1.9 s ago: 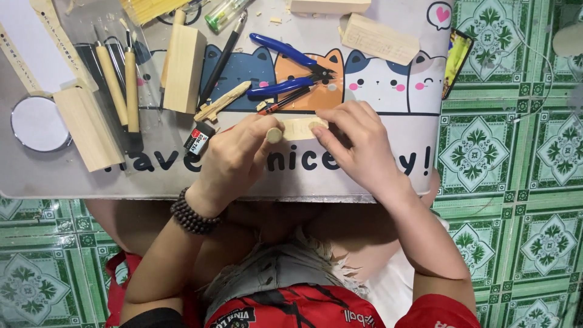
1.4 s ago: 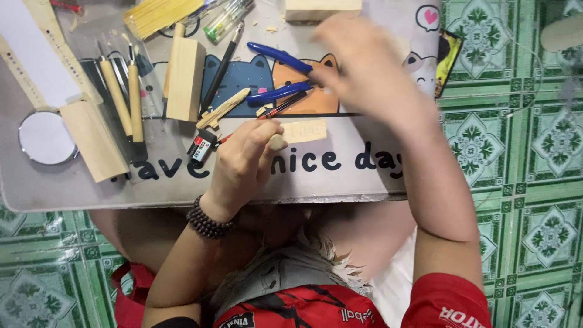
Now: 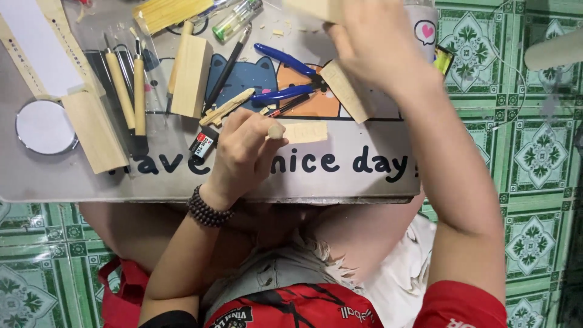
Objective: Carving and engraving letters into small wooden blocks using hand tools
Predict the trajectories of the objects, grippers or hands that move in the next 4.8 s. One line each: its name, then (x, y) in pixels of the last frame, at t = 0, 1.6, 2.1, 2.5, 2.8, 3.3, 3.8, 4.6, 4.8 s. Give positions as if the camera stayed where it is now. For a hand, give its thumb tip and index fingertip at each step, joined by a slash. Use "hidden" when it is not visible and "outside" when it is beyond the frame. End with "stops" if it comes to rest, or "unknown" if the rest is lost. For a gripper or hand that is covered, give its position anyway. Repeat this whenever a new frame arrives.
thick plain wooden block: (317, 8) (308, 98) (324, 125) (315, 131) (427, 108) (334, 100) (332, 97) (349, 96) (324, 131)
wooden-handled carving chisel: (275, 132) (284, 127) (287, 129) (290, 129) (292, 130) (258, 113) (274, 124) (294, 130) (287, 126)
left hand: (284, 134)/(281, 129) (288, 135)/(284, 127) (290, 138)/(291, 131) (287, 135)/(287, 128) (288, 139)/(287, 129) (279, 125)/(272, 123) (291, 132)/(285, 131) (294, 133)/(294, 118) (296, 137)/(296, 129)
right hand: (328, 23)/(346, 3) (417, 154)/(388, 107) (345, 154)/(337, 120) (358, 165)/(355, 144) (391, 147)/(426, 89) (326, 119)/(351, 70) (326, 116)/(351, 67) (351, 139)/(368, 85) (340, 159)/(347, 119)

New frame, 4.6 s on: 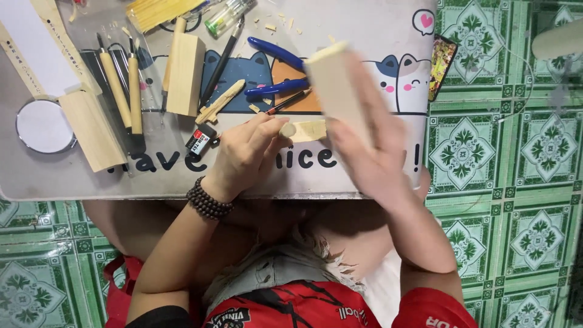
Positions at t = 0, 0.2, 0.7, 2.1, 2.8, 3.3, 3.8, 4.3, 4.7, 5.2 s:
lettered wooden block: (306, 130) (306, 130) (306, 130) (306, 130) (306, 130) (295, 140) (342, 45) (326, 76) (326, 70) (329, 65)
thick plain wooden block: (341, 96) (314, 133) (367, 133) (351, 100) (298, 30) (297, 23) stops
wooden-handled carving chisel: (286, 130) (278, 127) (297, 138) (278, 125) (189, 151) hidden hidden hidden (237, 56) (237, 56)
black craft knife with silver tip: (221, 62) (221, 62) (221, 62) (221, 62) (221, 62) (221, 62) (221, 62) (241, 23) (296, 82) (305, 78)
left hand: (286, 133)/(285, 118) (288, 138)/(288, 130) (287, 140)/(288, 127) (280, 139)/(278, 133) (211, 134)/(207, 120) (233, 127)/(227, 91) (261, 81)/(237, 71) (247, 25)/(236, 19) (280, 82)/(293, 53) (279, 84)/(297, 51)
right hand: (344, 140)/(361, 84) (332, 160)/(338, 121) (367, 159)/(390, 120) (346, 123)/(358, 62) (305, 53)/(313, 9) (303, 156)/(306, 132) (340, 43)/(339, 9) (308, 93)/(320, 42) (310, 88)/(320, 48) (306, 84)/(325, 48)

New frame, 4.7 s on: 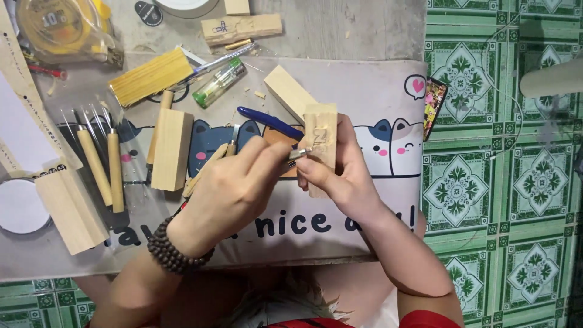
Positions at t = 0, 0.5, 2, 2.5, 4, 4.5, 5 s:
lettered wooden block: (321, 149) (325, 151) (335, 146) (324, 150) (317, 194) (337, 135) (327, 133)
black craft knife with silver tip: (291, 157) (300, 158) (299, 154) (295, 153) (273, 152) (298, 162) (308, 173)
left hand: (276, 165)/(288, 141) (276, 168)/(292, 142) (277, 157)/(302, 140) (263, 162)/(295, 137) (296, 172)/(296, 143) (307, 174)/(311, 155) (301, 170)/(315, 144)
right hand: (305, 165)/(314, 124) (302, 162)/(319, 126) (297, 157)/(327, 117) (291, 154)/(325, 121) (313, 202)/(294, 154) (357, 134)/(325, 99) (318, 187)/(329, 98)

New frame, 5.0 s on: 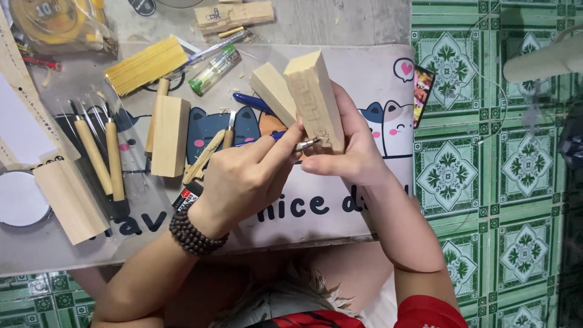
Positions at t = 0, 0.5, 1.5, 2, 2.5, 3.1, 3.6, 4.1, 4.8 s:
lettered wooden block: (315, 103) (315, 106) (323, 108) (319, 110) (329, 114) (321, 112) (326, 119) (340, 118) (328, 122)
black craft knife with silver tip: (300, 148) (300, 146) (299, 139) (302, 143) (303, 143) (305, 143) (306, 149) (314, 146) (307, 153)
left hand: (293, 146)/(305, 121) (285, 147)/(302, 128) (279, 136)/(294, 119) (280, 139)/(294, 127) (277, 142)/(295, 126) (279, 139)/(295, 125) (270, 141)/(296, 129) (282, 141)/(299, 129) (276, 147)/(299, 133)
right hand: (310, 165)/(317, 78) (300, 155)/(314, 81) (295, 142)/(320, 89) (291, 147)/(310, 97) (300, 144)/(331, 98) (295, 141)/(316, 98) (297, 147)/(332, 103) (304, 146)/(341, 105) (300, 151)/(327, 105)

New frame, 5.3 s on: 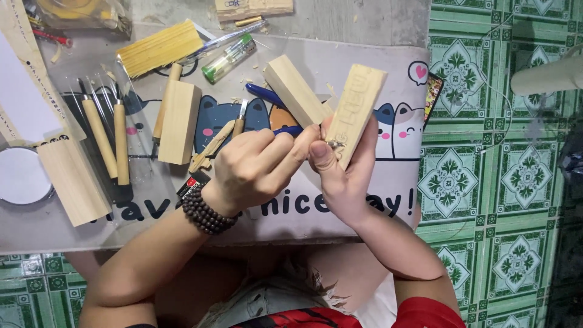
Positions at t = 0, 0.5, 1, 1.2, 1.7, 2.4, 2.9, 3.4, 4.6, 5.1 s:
lettered wooden block: (353, 116) (340, 108) (351, 112) (348, 110) (341, 108) (345, 111) (330, 110) (322, 110) stops
black craft knife with silver tip: (328, 144) (322, 140) (319, 141) (322, 138) (322, 139) (320, 143) (310, 141) (309, 147) (307, 141) (304, 143)
left hand: (299, 139)/(320, 126) (294, 135)/(315, 122) (293, 137)/(314, 124) (293, 135)/(315, 124) (299, 137)/(314, 128) (297, 140)/(315, 128) (289, 137)/(308, 124) (286, 144)/(302, 128) (292, 137)/(302, 118) (289, 138)/(297, 119)
right hand: (318, 141)/(348, 107) (313, 136)/(331, 99) (312, 142)/(354, 101) (315, 138)/(353, 93) (313, 140)/(344, 89) (306, 145)/(354, 87) (301, 150)/(336, 88) (297, 157)/(320, 93) (352, 120)/(325, 84) (347, 115)/(325, 86)

